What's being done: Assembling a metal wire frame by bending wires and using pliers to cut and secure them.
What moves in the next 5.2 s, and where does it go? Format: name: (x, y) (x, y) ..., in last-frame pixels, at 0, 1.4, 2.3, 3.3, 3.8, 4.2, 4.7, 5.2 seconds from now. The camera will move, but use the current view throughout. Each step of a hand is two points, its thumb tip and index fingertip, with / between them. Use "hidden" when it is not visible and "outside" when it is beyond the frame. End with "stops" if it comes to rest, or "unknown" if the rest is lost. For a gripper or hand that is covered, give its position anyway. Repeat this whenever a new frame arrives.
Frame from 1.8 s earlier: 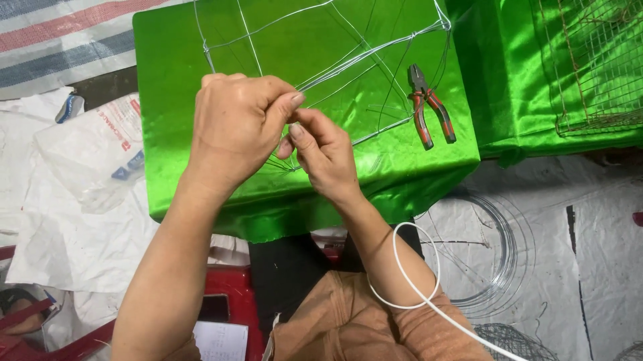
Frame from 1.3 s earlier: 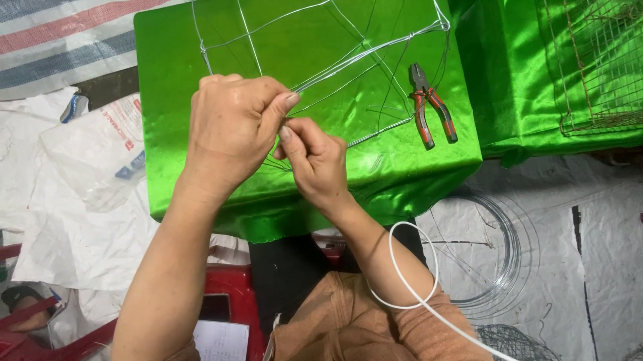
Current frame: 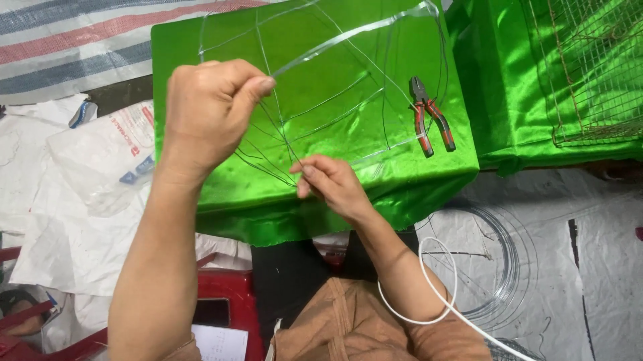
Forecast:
silver wire cage frame: (321, 85) (323, 70) (310, 77) (303, 80) (295, 84) (292, 90) (300, 88) (298, 93)
left hand: (278, 79)/(275, 91) (180, 46)/(199, 67) (323, 183)/(321, 176) (316, 185)/(322, 201) (310, 189)/(320, 206) (309, 193)/(316, 212) (305, 198)/(308, 216) (302, 196)/(308, 209)
right hand: (304, 169)/(293, 170) (344, 177)/(338, 170) (330, 186)/(325, 179) (323, 193)/(319, 184) (327, 198)/(313, 188) (323, 191)/(313, 188) (374, 162)/(373, 164) (362, 160)/(351, 151)

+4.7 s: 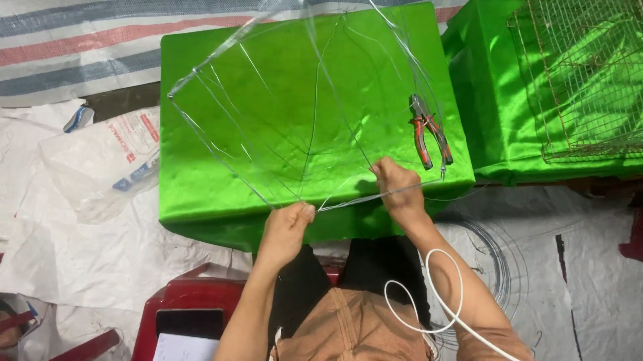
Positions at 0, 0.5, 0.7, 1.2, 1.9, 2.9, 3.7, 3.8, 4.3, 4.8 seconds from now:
silver wire cage frame: (306, 100) (305, 105) (305, 103) (324, 104) (331, 104) (342, 100) (297, 98) (301, 96) (308, 93) (304, 90)
left hand: (308, 206)/(311, 223) (305, 204)/(310, 217) (307, 201)/(309, 217) (308, 201)/(309, 219) (320, 214)/(317, 227) (322, 206)/(316, 225) (312, 186)/(313, 186) (313, 186)/(314, 186) (314, 192)/(317, 186) (307, 193)/(309, 180)
right hand: (374, 172)/(374, 175) (364, 170)/(353, 162) (389, 243)/(385, 215) (388, 231)/(379, 225) (346, 118)/(337, 115) (372, 248)/(356, 237) (472, 260)/(484, 223) (461, 243)/(475, 217) (315, 160)/(319, 166) (322, 158)/(328, 170)

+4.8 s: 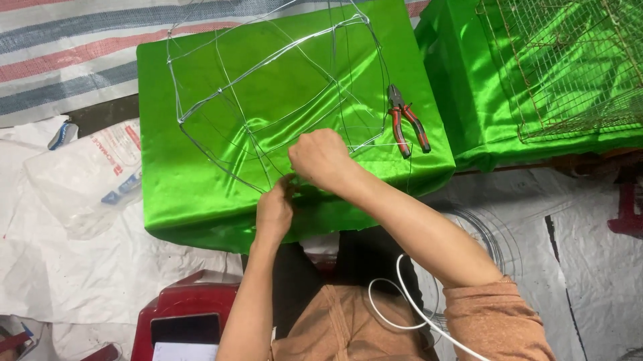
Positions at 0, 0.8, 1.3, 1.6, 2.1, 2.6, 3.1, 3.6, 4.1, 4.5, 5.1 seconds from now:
silver wire cage frame: (279, 85) (277, 92) (280, 99) (265, 102) (252, 110) (251, 116) (257, 111) (246, 114) (224, 100) (211, 89) (119, 67)
left hand: (292, 188)/(293, 176) (298, 190)/(301, 186) (298, 197)/(298, 196) (295, 198)/(294, 201) (293, 199)/(295, 202) (303, 189)/(310, 184) (306, 193)/(310, 206) (301, 216)/(312, 227) (293, 217)/(290, 208) (277, 211)/(272, 208) (183, 203)/(99, 187)
right hand: (303, 152)/(310, 164) (303, 155)/(313, 164) (297, 161)/(309, 170) (294, 168)/(306, 178) (297, 177)/(300, 183) (319, 204)/(320, 206) (339, 243)/(324, 223) (331, 220)/(322, 214) (312, 221)/(299, 210) (283, 225)/(269, 192) (265, 251)/(242, 220)

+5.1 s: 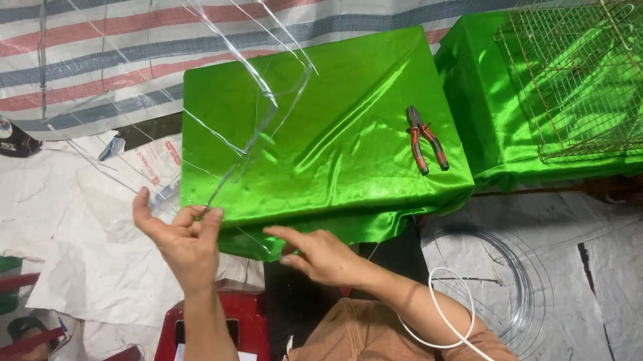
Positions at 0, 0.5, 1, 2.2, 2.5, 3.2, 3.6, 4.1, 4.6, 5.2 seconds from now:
silver wire cage frame: (176, 90) (172, 48) outside (317, 108) (317, 106) (315, 115) (316, 117) (318, 112) stops
left hand: (217, 206)/(151, 189) (154, 133)/(160, 138) (94, 44)/(106, 57) (285, 204)/(283, 193) (278, 196)/(275, 185) (286, 190)/(286, 185) (284, 192)/(286, 189) (283, 188)/(285, 185) (280, 186)/(284, 190) (280, 183)/(281, 194)
right hand: (286, 255)/(267, 225) (364, 252)/(360, 235) (362, 145)/(355, 128) (345, 188)/(338, 186) (339, 176)/(329, 176) (413, 154)/(422, 146) (397, 169)/(397, 166) (314, 177)/(316, 177) (287, 177)/(290, 176) (291, 174)/(292, 174)

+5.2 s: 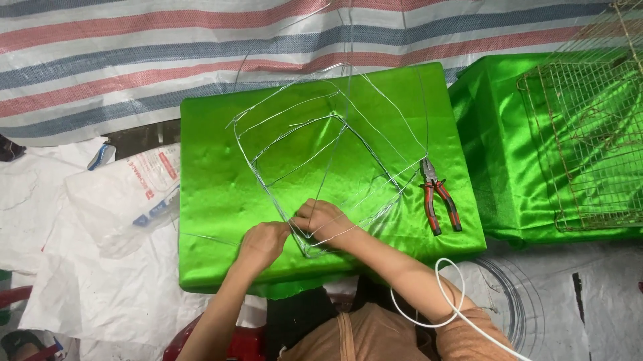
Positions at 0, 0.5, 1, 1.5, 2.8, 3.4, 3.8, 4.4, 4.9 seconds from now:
silver wire cage frame: (327, 160) (329, 164) (325, 165) (325, 165) (317, 159) (328, 151) (326, 139) (313, 108) (313, 104)
red and black pliers: (436, 194) (436, 194) (436, 194) (436, 194) (436, 194) (434, 184) (426, 256) (325, 231) (325, 226)
left hand: (285, 233)/(285, 243) (295, 238)/(292, 231) (291, 248)/(286, 237) (284, 238)/(278, 228) (285, 239)/(284, 241) (291, 227)/(290, 226) (306, 214)/(307, 210) (299, 201)/(305, 195) (297, 200)/(304, 193)
right hand: (297, 226)/(298, 224) (448, 221)/(458, 215) (430, 217)/(440, 209) (354, 250)/(355, 246) (378, 237)/(374, 233) (436, 202)/(442, 201) (424, 286)/(422, 275) (332, 272)/(309, 244) (330, 265)/(311, 241)

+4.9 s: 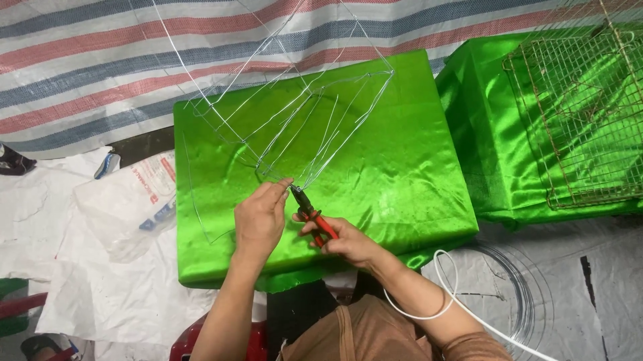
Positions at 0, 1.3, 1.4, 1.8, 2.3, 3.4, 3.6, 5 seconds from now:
silver wire cage frame: (291, 95) (302, 116) (303, 116) (312, 137) (308, 139) (313, 149) (314, 147) (335, 147)
red and black pliers: (312, 216) (316, 215) (316, 216) (331, 234) (336, 254) (321, 282) (297, 269) (355, 262)
left hand: (284, 192)/(291, 185) (289, 198)/(296, 192) (290, 199)/(297, 194) (289, 218)/(292, 206) (288, 217)/(292, 209) (295, 227)/(293, 222) (295, 227)/(293, 227) (321, 220)/(327, 209)
right hand: (320, 254)/(300, 232) (335, 245)/(320, 242) (334, 247)/(320, 244) (351, 264)/(330, 246) (363, 280)/(342, 260) (350, 290)/(328, 282) (319, 282)/(313, 276) (363, 301)/(346, 272)

